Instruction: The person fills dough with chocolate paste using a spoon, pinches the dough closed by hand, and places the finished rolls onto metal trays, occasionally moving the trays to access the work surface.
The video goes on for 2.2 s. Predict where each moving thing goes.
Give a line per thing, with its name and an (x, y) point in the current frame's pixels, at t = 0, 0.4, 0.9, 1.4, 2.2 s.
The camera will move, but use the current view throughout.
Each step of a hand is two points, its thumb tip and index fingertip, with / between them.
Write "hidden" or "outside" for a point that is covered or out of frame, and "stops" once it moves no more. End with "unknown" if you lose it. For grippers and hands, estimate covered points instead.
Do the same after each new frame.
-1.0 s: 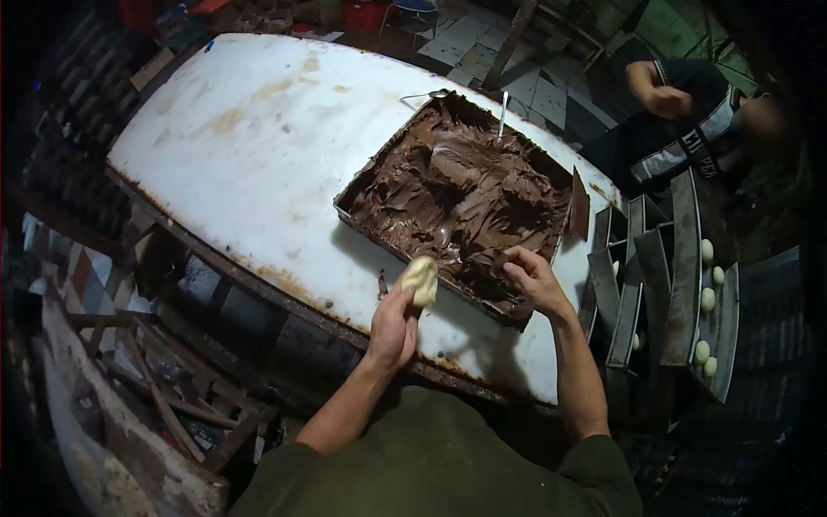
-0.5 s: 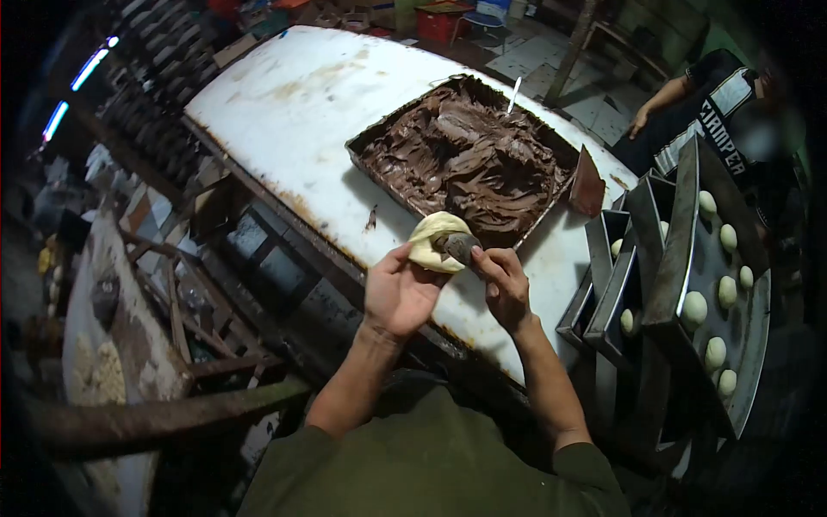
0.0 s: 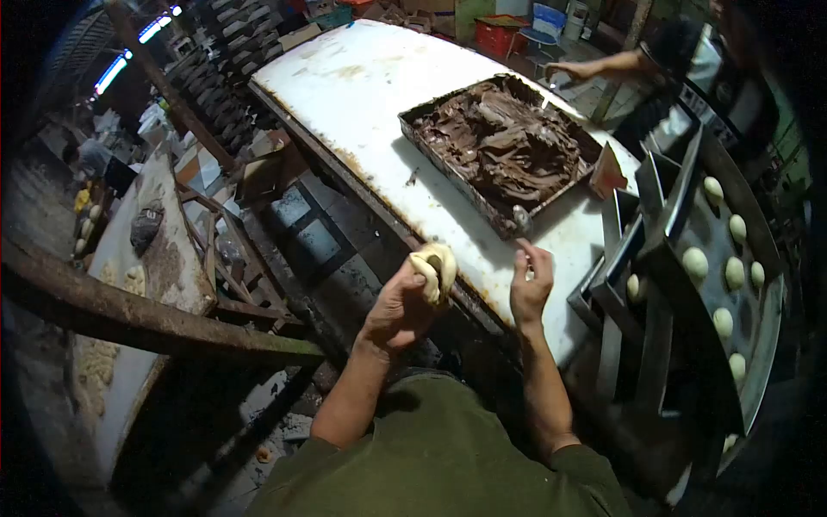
pale dough piece: (434, 270) (449, 390) (546, 454) (653, 486) hidden
left hand: (423, 275)/(441, 248) (443, 382)/(457, 362) (548, 454)/(556, 434) (655, 493)/(661, 477) (640, 450)/(654, 436)
right hand: (518, 249)/(517, 237) (452, 410)/(453, 403) (552, 472)/(558, 463) (653, 494)/(662, 483) (618, 427)/(629, 420)

